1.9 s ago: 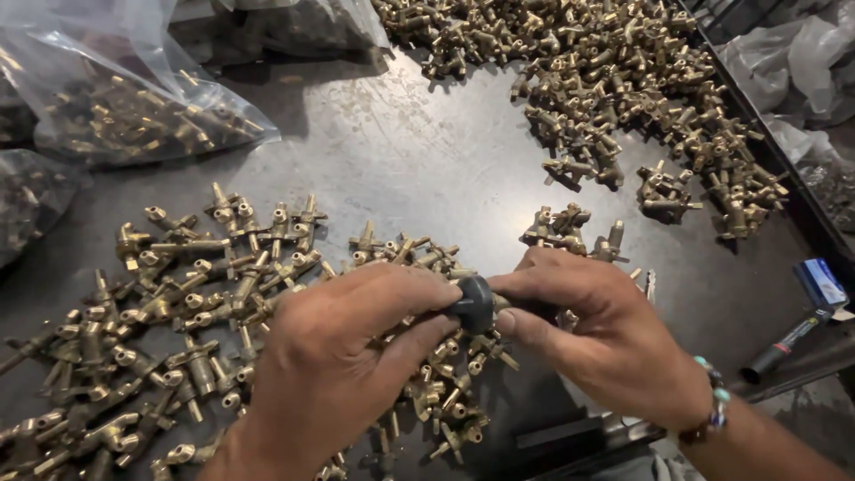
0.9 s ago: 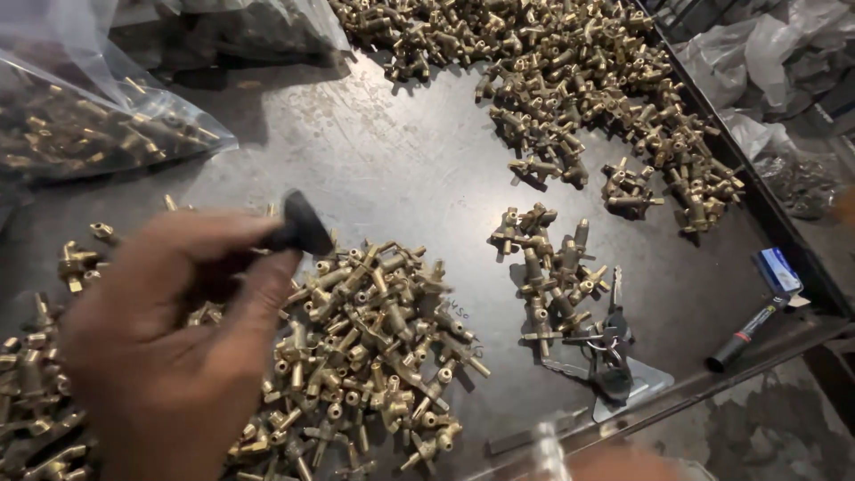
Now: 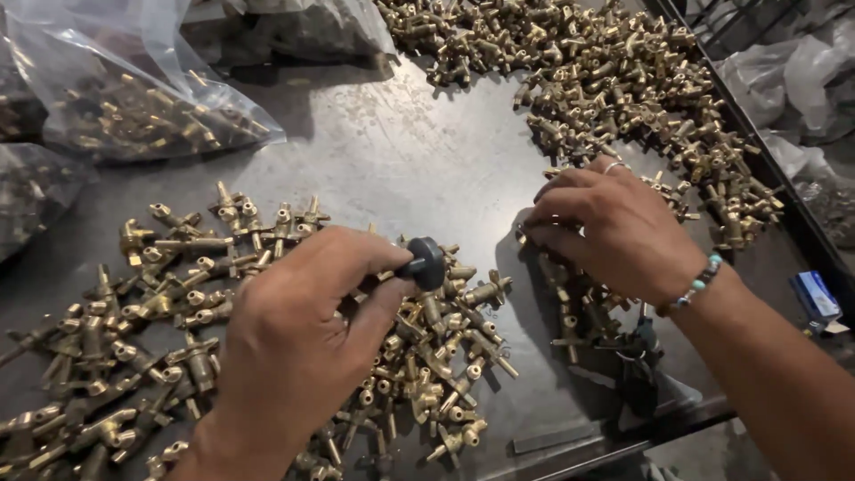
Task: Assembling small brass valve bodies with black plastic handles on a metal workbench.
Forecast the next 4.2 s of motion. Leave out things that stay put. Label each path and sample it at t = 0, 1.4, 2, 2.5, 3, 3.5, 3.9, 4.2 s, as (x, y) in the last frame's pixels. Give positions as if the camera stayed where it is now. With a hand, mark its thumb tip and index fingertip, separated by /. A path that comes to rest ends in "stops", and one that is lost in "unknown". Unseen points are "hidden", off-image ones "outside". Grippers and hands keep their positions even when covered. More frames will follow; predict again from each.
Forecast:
black plastic knob: (422, 263) (466, 316) (418, 255) (446, 279) (481, 307) (477, 307) (480, 315) (462, 330)
brass valve body: (530, 232) (495, 313) (516, 253) (498, 285) hidden hidden hidden hidden
brass valve body: hidden hidden hidden (536, 274) (520, 309) (513, 315) (511, 320) (494, 334)
left hand: (408, 287)/(404, 260) (437, 326)/(444, 310) (403, 271)/(390, 256) (426, 299)/(424, 274) (454, 323)/(453, 293) (453, 325)/(452, 293) (457, 333)/(455, 302) (438, 340)/(438, 313)
right hand: (540, 242)/(533, 224) (499, 338)/(492, 305) (580, 253)/(545, 244) (536, 288)/(522, 267) (544, 319)/(523, 302) (536, 311)/(516, 312) (534, 317)/(511, 312) (520, 352)/(512, 331)

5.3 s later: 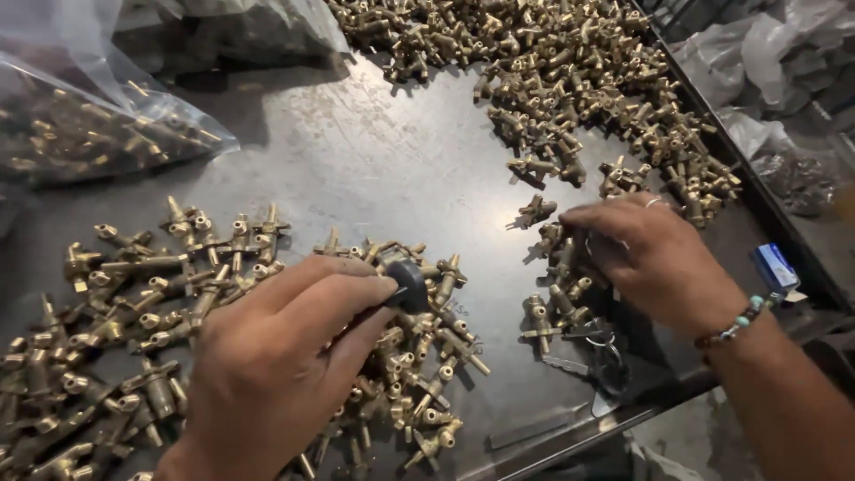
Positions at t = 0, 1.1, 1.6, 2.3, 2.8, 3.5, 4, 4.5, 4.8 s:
black plastic knob: (405, 286) (437, 325) (433, 332) (393, 281) (431, 319) (422, 323) (362, 262) (396, 286) (413, 309)
brass valve body: (577, 240) (472, 323) (473, 327) hidden hidden hidden hidden hidden hidden
brass valve body: hidden (540, 253) (540, 253) (529, 253) (479, 319) (462, 323) (448, 273) hidden hidden
brass valve body: (541, 326) (541, 326) (541, 326) (541, 326) (541, 326) (541, 326) (541, 326) (511, 321) (522, 294)
left hand: (385, 311)/(382, 283) (409, 344)/(411, 321) (404, 359)/(413, 328) (371, 307)/(367, 277) (414, 342)/(403, 309) (403, 348)/(409, 315) (352, 283)/(332, 264) (375, 311)/(372, 283) (389, 329)/(386, 300)
right hand: (598, 242)/(574, 207) (493, 338)/(485, 302) (487, 327)/(468, 324) (554, 264)/(542, 242) (509, 332)/(495, 309) (480, 341)/(479, 318) (542, 288)/(505, 245) (539, 331)/(514, 309) (544, 312)/(526, 280)

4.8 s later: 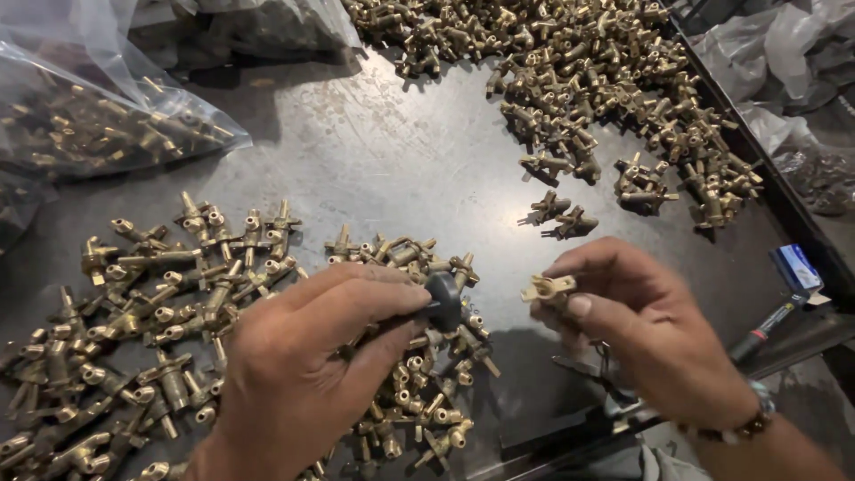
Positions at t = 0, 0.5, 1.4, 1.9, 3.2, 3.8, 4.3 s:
black plastic knob: (442, 302) (471, 323) (455, 310) (425, 283) (451, 324) (385, 251) (429, 284)
brass valve body: (549, 291) (502, 324) (498, 308) hidden hidden hidden hidden
brass valve body: (572, 226) (572, 226) (572, 226) (586, 228) (486, 325) (424, 327) hidden
brass valve body: (546, 210) (546, 210) (546, 210) (546, 210) (546, 210) (546, 210) (554, 194)
left hand: (417, 321)/(416, 292) (447, 344)/(450, 307) (418, 326)/(430, 305) (402, 307)/(399, 279) (431, 349)/(435, 323) (370, 273)/(352, 246) (410, 307)/(404, 274)
right hand: (572, 310)/(554, 277) (519, 320)/(493, 326) (523, 303)/(499, 331) (592, 244)/(595, 211) (487, 344)/(483, 304) (485, 376)/(469, 261) (559, 210)/(566, 190)

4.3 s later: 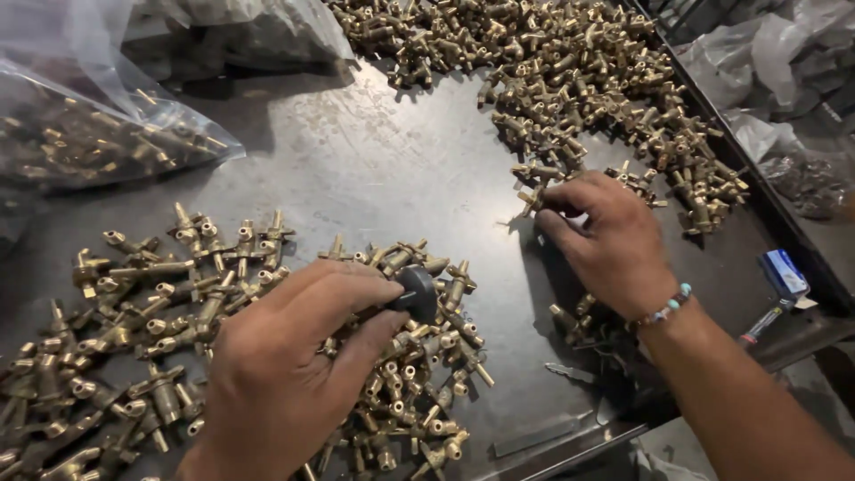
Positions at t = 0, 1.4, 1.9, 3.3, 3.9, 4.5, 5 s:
black plastic knob: (414, 293) (436, 320) (403, 290) (404, 286) (405, 297) (377, 273) (400, 286)
brass valve body: (537, 202) (464, 314) hidden hidden hidden hidden hidden
brass valve body: (536, 172) (536, 172) (536, 172) (443, 285) (440, 298) hidden hidden
left hand: (396, 315)/(389, 283) (406, 355)/(414, 321) (379, 320)/(374, 283) (384, 306)/(376, 269) (384, 323)/(385, 286) (353, 303)/(345, 271) (379, 312)/(375, 281)
right hand: (542, 217)/(548, 198) (476, 312)/(455, 327) (536, 200)/(546, 142) (469, 296)/(449, 271) (450, 318)/(442, 285) (555, 293)/(539, 251) (588, 321)/(559, 280)

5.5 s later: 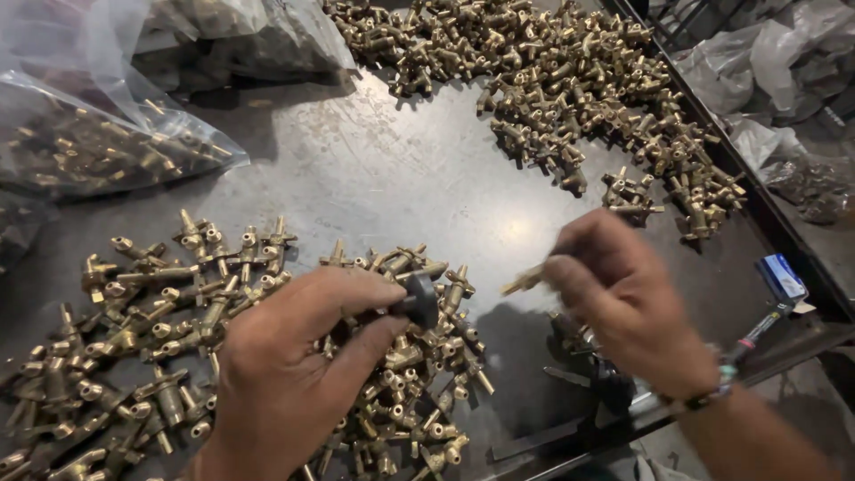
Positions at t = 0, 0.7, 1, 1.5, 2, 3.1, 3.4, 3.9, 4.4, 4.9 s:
black plastic knob: (418, 299) (425, 305) (440, 315) (428, 321) (365, 271) (416, 301) (412, 299) (397, 279) (412, 303) (387, 302)
brass valve body: (532, 278) (470, 297) (476, 311) (462, 317) (425, 317) hidden hidden hidden hidden hidden
brass valve body: hidden (630, 211) (630, 211) (630, 211) (630, 211) (590, 240) (482, 262) (430, 284) (440, 300) (442, 293)
left hand: (398, 322)/(390, 287) (401, 326)/(398, 292) (418, 340)/(414, 304) (406, 346)/(409, 311) (350, 295)/(331, 271) (390, 325)/(387, 298) (388, 320)/(381, 295) (374, 305)/(366, 273) (388, 326)/(384, 292) (367, 319)/(357, 284)
right hand: (558, 273)/(563, 260) (502, 302)/(494, 286) (496, 318)/(488, 300) (467, 350)/(470, 325) (477, 342)/(454, 277) (603, 222)/(585, 205) (514, 242)/(503, 256) (463, 275)/(441, 278) (449, 299)/(431, 288) (447, 306)/(424, 292)

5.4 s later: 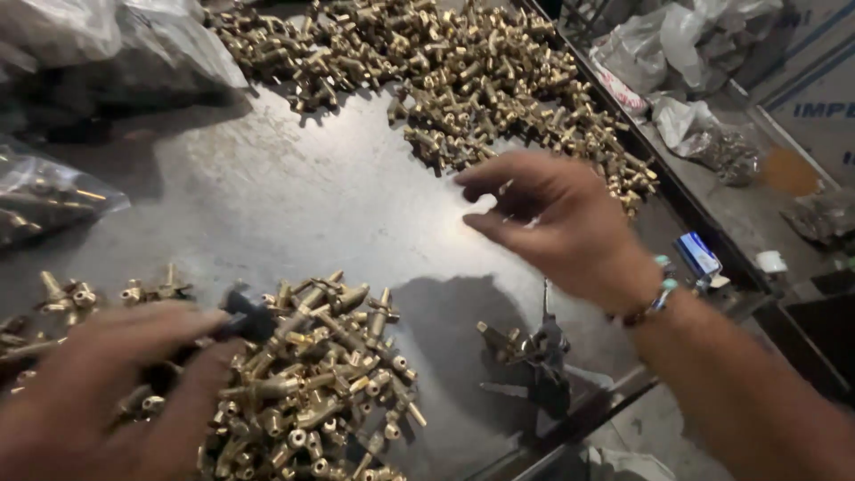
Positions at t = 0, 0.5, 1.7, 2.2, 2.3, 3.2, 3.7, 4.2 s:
black plastic knob: (247, 317) (267, 321) (280, 338) (207, 305) (227, 311) (240, 318) (236, 326) (306, 293)
brass valve body: hidden (488, 175) (310, 334) hidden hidden hidden hidden hidden
handful of brass valve bodies: hidden hidden hidden hidden hidden (446, 235) (540, 332) (540, 332)
brass valve body: hidden hidden hidden hidden hidden (375, 197) (363, 191) (346, 262)
left hand: (231, 358)/(204, 322) (251, 349)/(232, 317) (257, 369)/(260, 328) (198, 330)/(167, 304) (216, 340)/(186, 312) (224, 350)/(207, 321) (224, 360)/(195, 332) (286, 326)/(277, 293)
right hand: (468, 227)/(458, 190) (480, 181)/(500, 163) (325, 352)/(312, 324) (359, 314)/(342, 223) (388, 217)/(388, 138) (447, 247)/(436, 186) (378, 200)/(387, 189) (367, 249)/(359, 258)

